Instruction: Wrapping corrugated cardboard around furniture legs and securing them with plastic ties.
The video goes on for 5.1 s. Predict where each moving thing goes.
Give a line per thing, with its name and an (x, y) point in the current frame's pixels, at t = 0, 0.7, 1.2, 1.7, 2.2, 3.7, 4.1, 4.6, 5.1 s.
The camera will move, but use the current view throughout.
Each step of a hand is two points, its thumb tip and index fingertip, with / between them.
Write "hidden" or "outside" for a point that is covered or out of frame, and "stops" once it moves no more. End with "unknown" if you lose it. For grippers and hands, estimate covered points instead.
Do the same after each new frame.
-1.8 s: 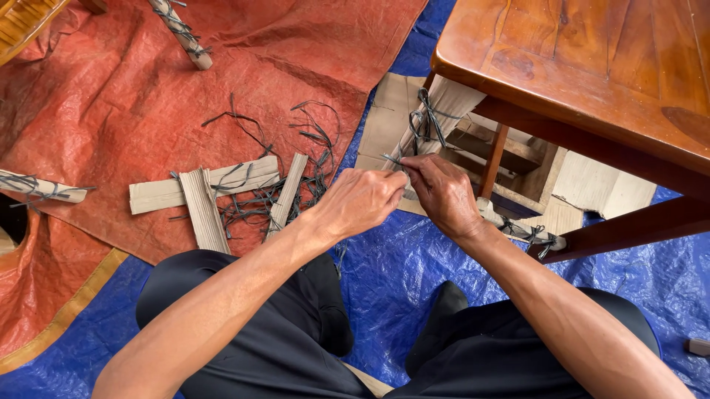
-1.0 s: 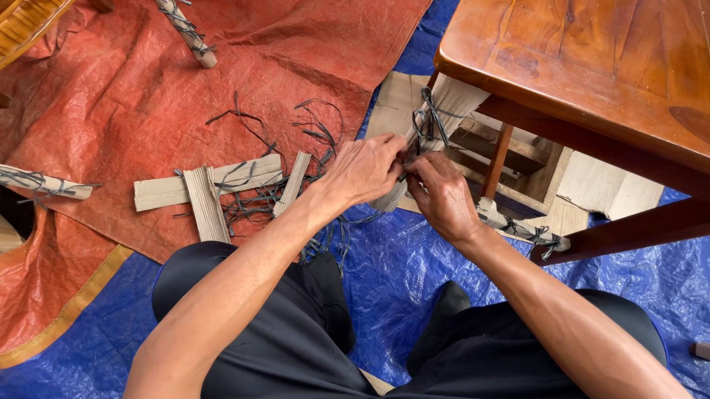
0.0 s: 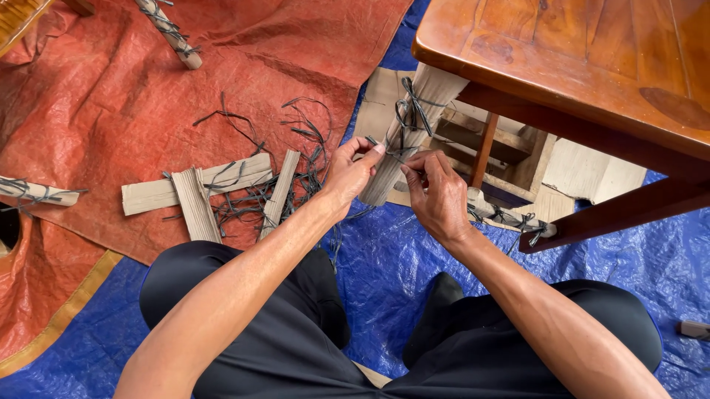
dark gray plastic tie: hidden hidden hidden hidden hidden hidden hidden (350, 213) (366, 213)
left hand: (384, 146)/(381, 154) (379, 128)/(380, 131) (375, 126)/(374, 129) (388, 150)/(383, 144) (394, 148)/(392, 153) (393, 157)/(388, 154) (385, 148)/(380, 144) (344, 235)/(346, 231) (360, 230)/(354, 222)
right hand: (405, 169)/(413, 169) (408, 162)/(417, 157) (422, 166)/(425, 163) (408, 163)/(412, 163) (401, 164)/(396, 169) (406, 159)/(396, 161) (416, 171)/(404, 174) (418, 190)/(411, 194) (399, 207)/(397, 208)

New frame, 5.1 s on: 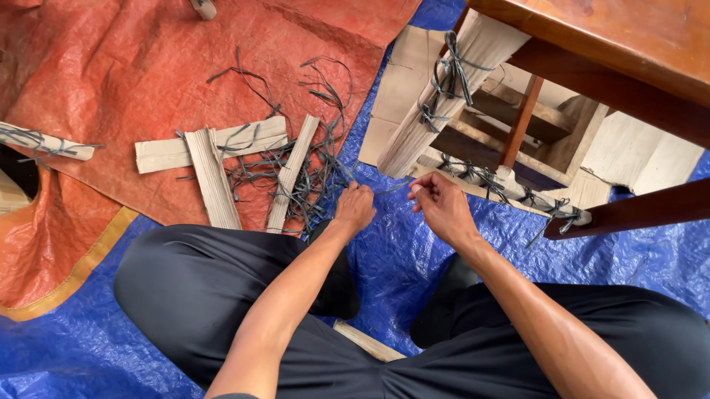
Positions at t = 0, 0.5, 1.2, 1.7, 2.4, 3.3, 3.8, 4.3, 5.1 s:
dark gray plastic tie: (379, 192) (408, 173) (411, 158) (446, 107) (406, 127) (383, 163) (393, 168) (393, 157) (411, 152)
left hand: (372, 209)/(367, 200) (404, 181)/(412, 168) (405, 151)/(401, 157) (376, 113)/(383, 102) (381, 125)/(379, 130) (393, 195)/(391, 194) (405, 183)/(398, 189) (392, 150)/(405, 152) (381, 145)/(389, 146)
right hand: (415, 189)/(413, 190) (416, 172)/(419, 185) (422, 168)/(418, 157) (510, 108)/(508, 115) (447, 149)/(449, 150) (401, 171)/(402, 162) (408, 184)/(396, 161) (413, 178)/(408, 161) (477, 181)/(464, 184)

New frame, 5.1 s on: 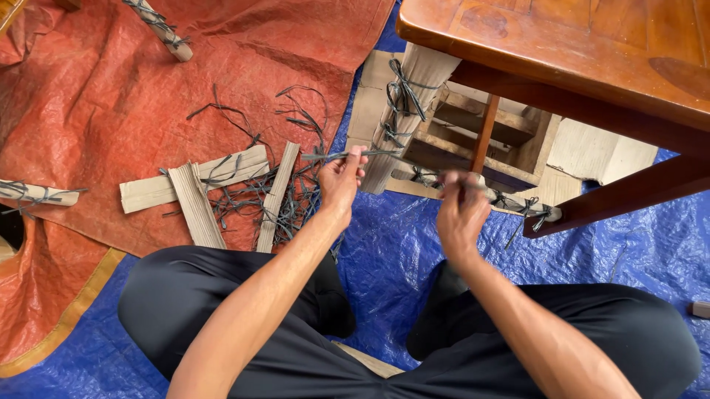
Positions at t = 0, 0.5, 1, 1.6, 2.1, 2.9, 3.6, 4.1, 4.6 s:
dark gray plastic tie: (388, 155) (386, 160) (387, 157) (381, 147) (400, 157) (406, 157) (397, 161) (386, 154) (376, 148)
left hand: (357, 151)/(365, 151) (371, 118)/(380, 138) (369, 116)/(392, 119) (366, 117)/(387, 114) (368, 109)/(385, 116) (397, 128)/(402, 131) (398, 69)/(405, 69) (366, 117)/(373, 123) (363, 140)/(357, 153)
right hand: (451, 175)/(440, 180) (412, 123)/(415, 105) (421, 122)/(416, 120) (381, 161)/(382, 143) (444, 163)/(438, 165) (474, 159)/(460, 159) (436, 166)/(426, 164) (405, 174)/(408, 169) (369, 174)/(378, 179)

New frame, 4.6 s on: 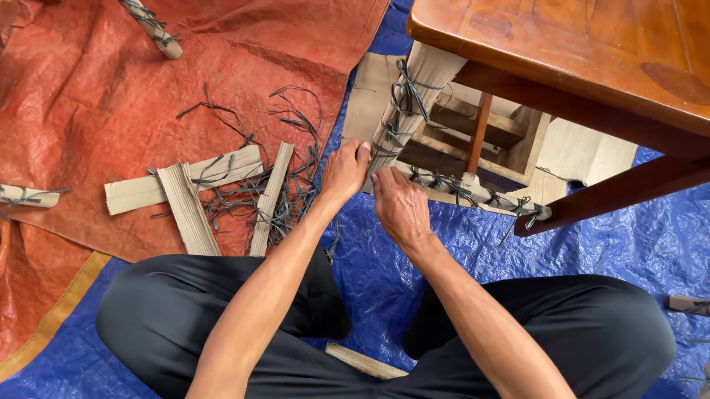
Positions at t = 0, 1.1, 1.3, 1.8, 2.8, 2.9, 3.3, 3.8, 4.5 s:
dark gray plastic tie: (380, 152) (368, 148) (366, 148) (372, 144) (373, 151) (377, 149) (379, 147) (381, 152) (384, 149)
left hand: (367, 143)/(361, 156) (363, 168)/(367, 172) (368, 165)/(365, 167) (362, 153)/(366, 145) (370, 152)/(374, 154) (370, 149)/(375, 158) (358, 128)/(357, 136) (355, 126)/(356, 130) (372, 146)/(370, 144)
right hand: (375, 177)/(384, 182) (379, 155)/(379, 146) (374, 160)/(368, 145) (373, 162)/(369, 151) (373, 166)/(376, 157) (372, 166)/(375, 159) (389, 163)/(391, 170) (385, 161)/(389, 165) (387, 154)/(382, 163)

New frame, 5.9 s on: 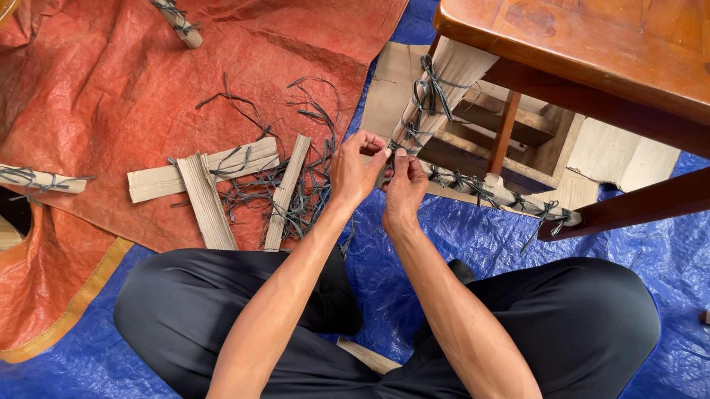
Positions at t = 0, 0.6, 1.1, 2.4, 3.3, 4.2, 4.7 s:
dark gray plastic tie: hidden hidden hidden (388, 230) (375, 228) (411, 131) (404, 146)
left hand: (388, 151)/(380, 146) (387, 149)/(382, 146) (340, 136)/(339, 127) (386, 248)/(391, 245) (365, 219)/(369, 227) (408, 113)/(407, 115) (384, 139)/(378, 141)
right hand: (402, 149)/(391, 160) (399, 150)/(389, 158) (410, 190)/(399, 194) (409, 228)/(396, 233) (377, 235)/(373, 233) (429, 124)/(425, 116) (433, 158)/(435, 161)

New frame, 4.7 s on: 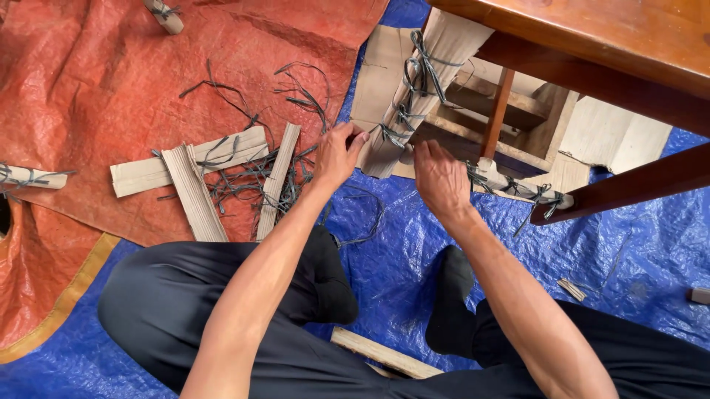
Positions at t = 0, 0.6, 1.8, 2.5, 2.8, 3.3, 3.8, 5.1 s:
dark gray plastic tie: (388, 141) (377, 165) (376, 160) (385, 159) (382, 156) (385, 156) (393, 155) (394, 161)
left hand: (367, 134)/(361, 136) (367, 165)/(364, 167) (368, 157)/(378, 149) (384, 153)/(389, 163) (371, 144)/(371, 149) (365, 136)/(367, 141) (375, 136)/(375, 140) (386, 157)/(385, 161)
right hand: (419, 152)/(422, 155) (389, 176)/(393, 173) (384, 171)/(379, 162) (390, 166)/(391, 162) (395, 168)/(399, 169) (403, 169)/(403, 169) (398, 167)/(397, 170) (394, 163)/(388, 170)

